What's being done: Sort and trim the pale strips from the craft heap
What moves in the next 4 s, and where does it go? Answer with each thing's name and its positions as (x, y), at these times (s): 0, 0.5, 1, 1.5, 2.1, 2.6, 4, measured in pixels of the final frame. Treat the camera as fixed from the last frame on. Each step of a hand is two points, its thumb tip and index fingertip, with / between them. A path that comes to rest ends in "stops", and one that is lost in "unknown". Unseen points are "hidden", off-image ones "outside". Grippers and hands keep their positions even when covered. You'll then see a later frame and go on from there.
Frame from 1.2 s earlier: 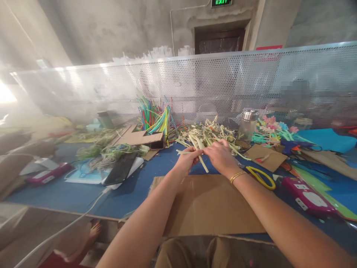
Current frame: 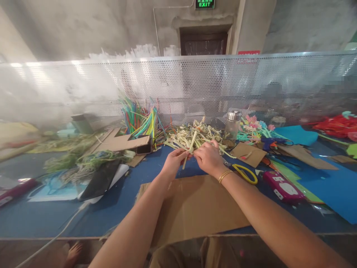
left hand: (191, 153)/(190, 153) (196, 155)/(194, 155) (199, 159)/(195, 164) (192, 156)/(190, 147) (192, 153)/(191, 148) (191, 150)/(188, 159) (198, 158)/(195, 159)
right hand: (195, 154)/(195, 158) (194, 149)/(194, 154) (198, 146)/(198, 155) (199, 143)/(201, 146) (197, 146)/(198, 149) (195, 149)/(197, 151) (195, 148)/(199, 154)

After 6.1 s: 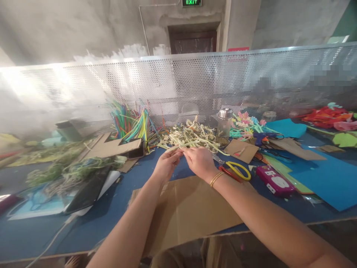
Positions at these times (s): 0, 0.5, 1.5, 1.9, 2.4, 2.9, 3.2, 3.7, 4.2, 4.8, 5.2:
left hand: (182, 153)/(180, 146) (181, 151)/(180, 154) (184, 155)/(179, 152) (185, 155)/(181, 152) (184, 155)/(183, 153) (183, 154)/(184, 154) (183, 155)/(182, 153) (183, 155)/(182, 151) stops
right hand: (185, 154)/(181, 150) (182, 156)/(182, 159) (185, 153)/(185, 153) (186, 154)/(187, 154) (186, 155)/(184, 157) (185, 156)/(184, 158) (185, 157)/(183, 158) (181, 158)/(183, 159) (184, 155)/(189, 147) (185, 154)/(187, 153) (186, 152)/(187, 157)

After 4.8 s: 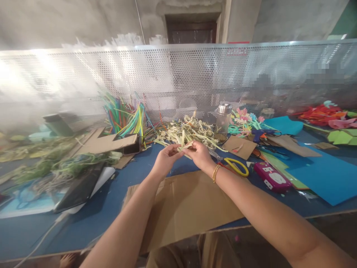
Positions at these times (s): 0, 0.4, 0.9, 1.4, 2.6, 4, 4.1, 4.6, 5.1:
left hand: (185, 153)/(182, 147) (183, 151)/(182, 146) (177, 150)/(176, 149) (180, 152)/(177, 150) (176, 149)/(173, 150) (180, 151)/(178, 151) (180, 151)/(178, 151) (180, 151)/(180, 152) (178, 149)/(178, 152)
right hand: (182, 150)/(185, 150) (184, 148)/(185, 153) (184, 148)/(184, 142) (179, 152)/(181, 153) (184, 148)/(180, 143) (182, 154)/(184, 158) stops

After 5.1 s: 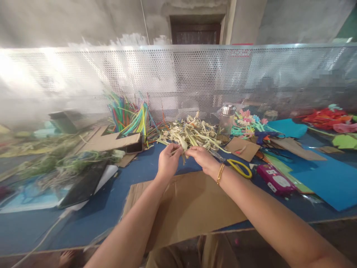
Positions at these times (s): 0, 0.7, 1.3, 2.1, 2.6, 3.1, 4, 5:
right hand: (187, 153)/(188, 157) (188, 148)/(189, 154) (186, 154)/(188, 158) (186, 152)/(188, 157) (185, 150)/(188, 156) (187, 150)/(188, 155) (188, 151)/(188, 153) (188, 150)/(188, 146)

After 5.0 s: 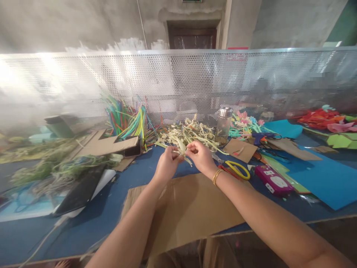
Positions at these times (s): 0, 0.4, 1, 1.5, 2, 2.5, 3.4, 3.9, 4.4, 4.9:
left hand: (184, 156)/(179, 151) (189, 163)/(188, 160) (189, 156)/(191, 159) (189, 157)/(187, 160) (181, 152)/(177, 143) (182, 152)/(180, 147) (189, 157)/(189, 162) (192, 164)/(189, 170) (190, 159)/(189, 162) (186, 151)/(188, 153)
right hand: (186, 152)/(187, 149) (185, 155)/(186, 157) (189, 143)/(188, 147) (188, 148)/(190, 151) (193, 143)/(195, 147) (191, 141)/(189, 147) (187, 149)/(190, 152) (183, 157)/(185, 159) (183, 151)/(187, 153) (192, 141)/(196, 146)

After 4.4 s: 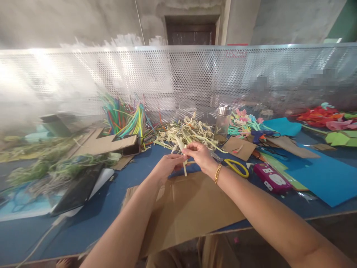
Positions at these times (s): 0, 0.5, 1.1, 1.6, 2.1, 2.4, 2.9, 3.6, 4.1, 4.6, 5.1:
left hand: (189, 157)/(188, 160) (184, 150)/(187, 152) (182, 151)/(179, 146) (180, 150)/(179, 152) (174, 145)/(180, 147) (183, 151)/(184, 153) (194, 165)/(190, 169) (178, 151)/(179, 146) (183, 151)/(181, 146) (181, 150)/(181, 148) (181, 150)/(180, 148)
right hand: (182, 150)/(186, 151) (190, 140)/(195, 144) (184, 154)/(183, 157) (180, 157)/(182, 163) (179, 157)/(179, 165) (186, 143)/(190, 147) (181, 153)/(185, 157) (185, 147)/(186, 150) (186, 147)/(187, 151) (184, 147)/(187, 150) (187, 146)/(188, 147)

